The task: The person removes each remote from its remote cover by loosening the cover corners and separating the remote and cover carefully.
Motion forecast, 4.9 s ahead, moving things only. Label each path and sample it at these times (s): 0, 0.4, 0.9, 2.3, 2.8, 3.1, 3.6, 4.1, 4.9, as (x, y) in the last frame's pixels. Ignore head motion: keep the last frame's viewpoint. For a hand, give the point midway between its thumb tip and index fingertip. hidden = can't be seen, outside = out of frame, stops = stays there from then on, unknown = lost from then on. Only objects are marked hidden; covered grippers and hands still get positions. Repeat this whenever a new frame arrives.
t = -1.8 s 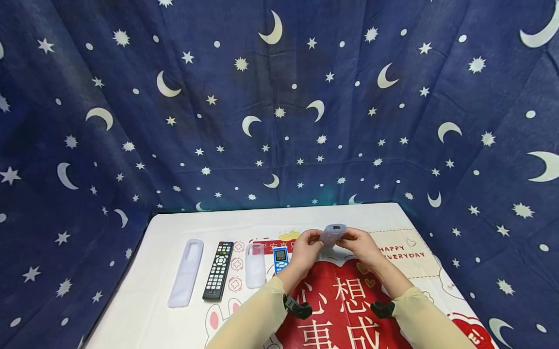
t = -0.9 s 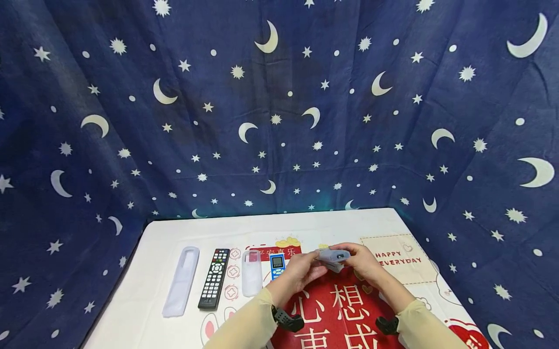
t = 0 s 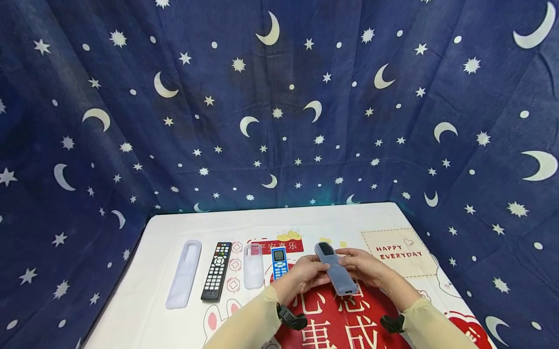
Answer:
translucent silicone remote cover: (336, 270) (333, 262) (329, 251) stops
black remote control: (335, 268) (332, 257) (328, 246) stops
left hand: (332, 264) (328, 254) (324, 242) (330, 235) stops
right hand: (340, 258) (338, 248) (337, 240) (342, 222) (341, 220) (340, 217) (334, 218) (328, 223) (338, 221)

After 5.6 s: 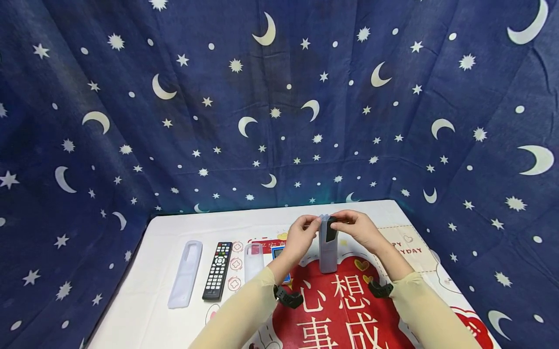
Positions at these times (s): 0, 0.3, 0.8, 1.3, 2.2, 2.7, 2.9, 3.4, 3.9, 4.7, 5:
translucent silicone remote cover: (328, 249) (328, 249) (329, 252) (329, 255) (330, 254) (326, 260) (325, 263) (326, 266) (329, 253) stops
black remote control: (329, 241) (329, 242) (329, 242) (330, 242) (331, 238) (330, 228) (330, 227) (329, 229) (330, 237) stops
left hand: (322, 219) (323, 218) (316, 225) (322, 248) (317, 240) (335, 241) (335, 239) (336, 244) (332, 263) (320, 239) (321, 238)

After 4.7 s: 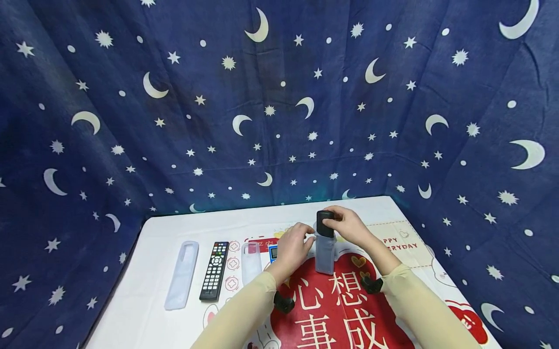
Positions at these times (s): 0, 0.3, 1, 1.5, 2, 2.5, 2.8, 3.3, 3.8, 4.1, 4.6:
translucent silicone remote cover: (325, 254) (325, 254) (326, 259) (323, 258) (323, 264) (323, 267) (321, 260) (322, 263) (325, 262) (325, 261) (328, 253)
left hand: (316, 236) (317, 236) (317, 250) (316, 240) (331, 243) (327, 253) (311, 246) (314, 255) (316, 259) (317, 258) (325, 253)
right hand: (325, 217) (327, 220) (328, 220) (326, 213) (326, 214) (323, 212) (321, 214) (321, 216) (331, 214) (334, 217) (335, 209)

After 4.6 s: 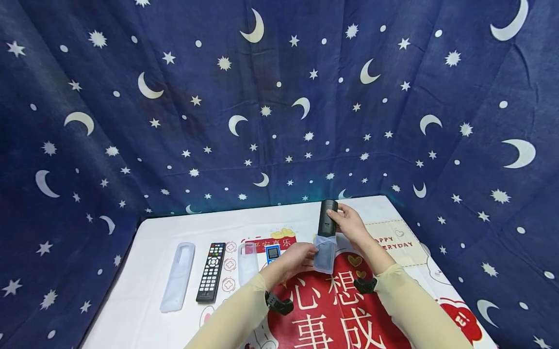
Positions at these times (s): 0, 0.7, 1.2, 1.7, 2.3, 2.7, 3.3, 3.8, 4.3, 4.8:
translucent silicone remote cover: (325, 253) (320, 255) (321, 255) (322, 257) (321, 258) (320, 259) (321, 260) (323, 260) (324, 262) (317, 263)
black remote control: (327, 230) (321, 231) (321, 231) (321, 232) (322, 231) (318, 231) (316, 231) (319, 232) (319, 232) (313, 233)
right hand: (332, 209) (324, 214) (324, 214) (324, 213) (324, 210) (320, 211) (316, 214) (317, 214) (318, 214) (314, 216)

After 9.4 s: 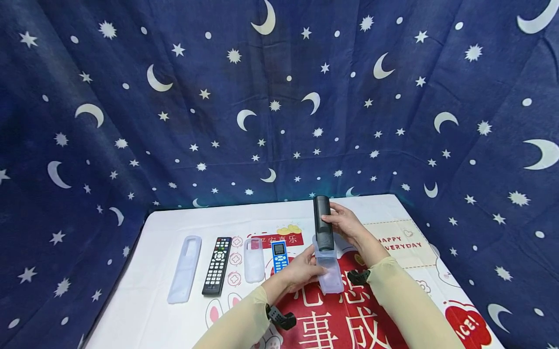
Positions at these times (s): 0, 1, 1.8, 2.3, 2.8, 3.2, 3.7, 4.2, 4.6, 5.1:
translucent silicone remote cover: (328, 268) (323, 270) (324, 273) (326, 276) (321, 275) (320, 274) (323, 277) (320, 279) (321, 280) (319, 275)
black remote control: (324, 228) (323, 228) (324, 228) (325, 228) (323, 226) (321, 225) (325, 224) (324, 227) (329, 217) (335, 211)
left hand: (329, 257) (326, 262) (326, 260) (328, 262) (324, 265) (323, 260) (326, 260) (325, 261) (324, 269) (319, 264)
right hand: (326, 210) (324, 211) (327, 211) (327, 212) (325, 209) (324, 207) (328, 207) (327, 212) (337, 203) (339, 204)

